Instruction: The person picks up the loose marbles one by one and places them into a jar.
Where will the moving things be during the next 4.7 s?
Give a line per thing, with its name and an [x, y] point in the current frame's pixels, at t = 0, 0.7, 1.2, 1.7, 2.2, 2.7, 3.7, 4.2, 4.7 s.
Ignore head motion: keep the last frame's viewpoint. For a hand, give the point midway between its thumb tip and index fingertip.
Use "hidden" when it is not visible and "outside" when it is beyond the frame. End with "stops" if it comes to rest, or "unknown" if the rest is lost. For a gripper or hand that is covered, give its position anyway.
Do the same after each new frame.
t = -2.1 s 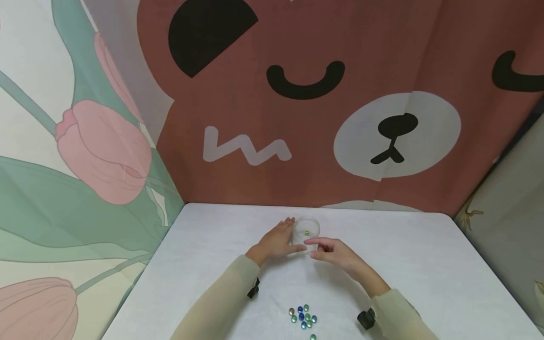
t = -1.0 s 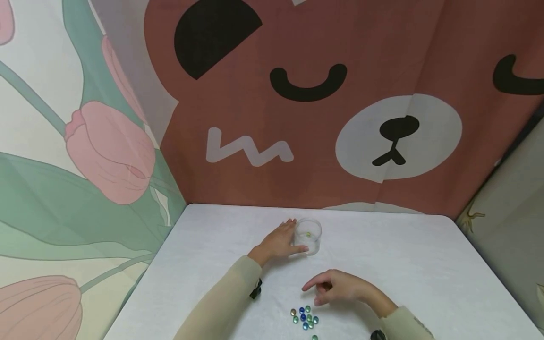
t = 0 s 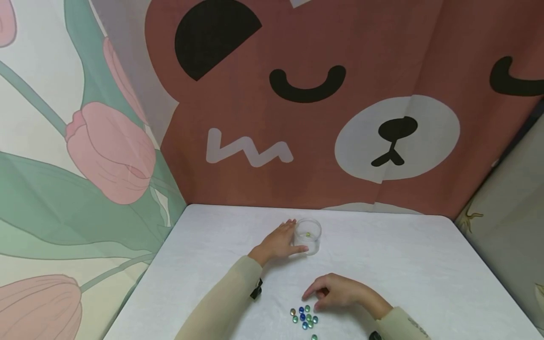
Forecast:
pale green glass marble: [308, 308] [308, 308] [308, 308] [308, 308] [307, 307] [307, 302] [307, 269] [308, 261] [308, 251]
right hand: [312, 305] [311, 309] [310, 311] [311, 310] [311, 308] [310, 303] [309, 270] [310, 262] [310, 251]

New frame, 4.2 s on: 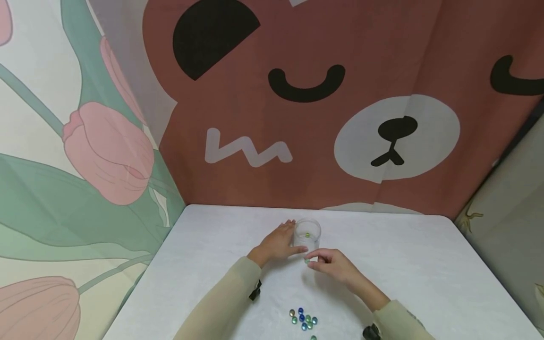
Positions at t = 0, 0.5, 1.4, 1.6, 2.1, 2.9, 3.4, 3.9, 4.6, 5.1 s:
pale green glass marble: [307, 262] [308, 251] [310, 236] [311, 233] [310, 231] [310, 230] hidden hidden hidden hidden
right hand: [309, 262] [310, 251] [313, 236] [313, 233] [314, 230] [313, 230] [313, 228] [313, 228] [311, 239] [310, 251]

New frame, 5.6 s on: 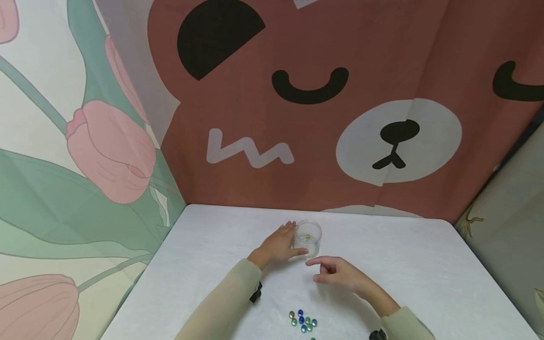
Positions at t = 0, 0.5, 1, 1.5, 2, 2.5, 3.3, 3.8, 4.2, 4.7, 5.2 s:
light blue glass marble: [314, 322] [314, 322] [314, 322] [314, 322] [314, 322] [314, 322] [314, 321] [314, 318] [313, 312] [312, 301] [312, 294]
right hand: [313, 272] [317, 286] [318, 299] [316, 313] [316, 316] [314, 319] [315, 322] [317, 319] [317, 315] [315, 302] [315, 295]

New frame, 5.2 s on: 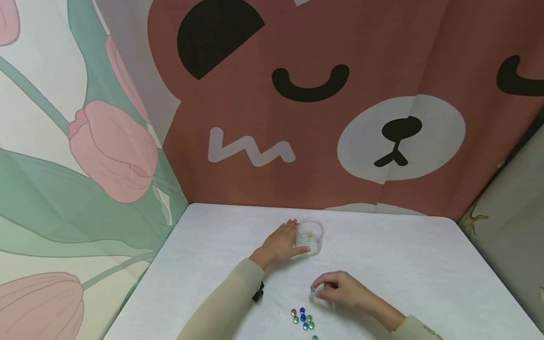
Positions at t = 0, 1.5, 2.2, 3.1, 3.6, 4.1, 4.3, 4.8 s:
light blue glass marble: [314, 292] [315, 258] [314, 249] [313, 232] [312, 229] [313, 227] [313, 227] hidden
right hand: [316, 293] [317, 259] [316, 251] [316, 233] [315, 230] stops

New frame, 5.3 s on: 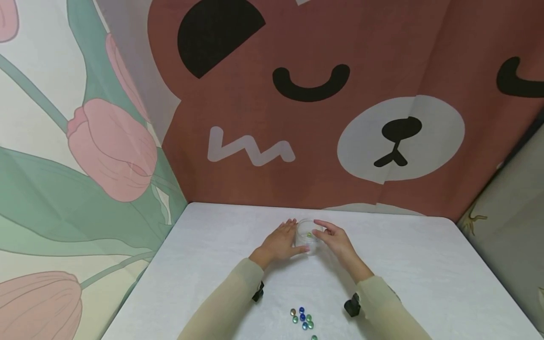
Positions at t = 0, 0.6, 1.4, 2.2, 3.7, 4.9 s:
right hand: [317, 226] [320, 235] [318, 264] [320, 299] [319, 339] [316, 338]

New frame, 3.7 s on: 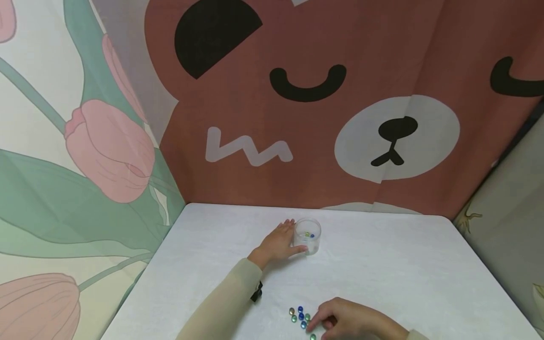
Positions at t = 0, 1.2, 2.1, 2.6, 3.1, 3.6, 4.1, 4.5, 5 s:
green glass marble: [313, 337] [312, 336] [314, 317] [314, 293] [315, 278] [317, 257] [315, 248] [313, 244] [310, 235]
right hand: [318, 337] [315, 336] [317, 319] [316, 295] [318, 279] [319, 260] [317, 250] [314, 245] [314, 236]

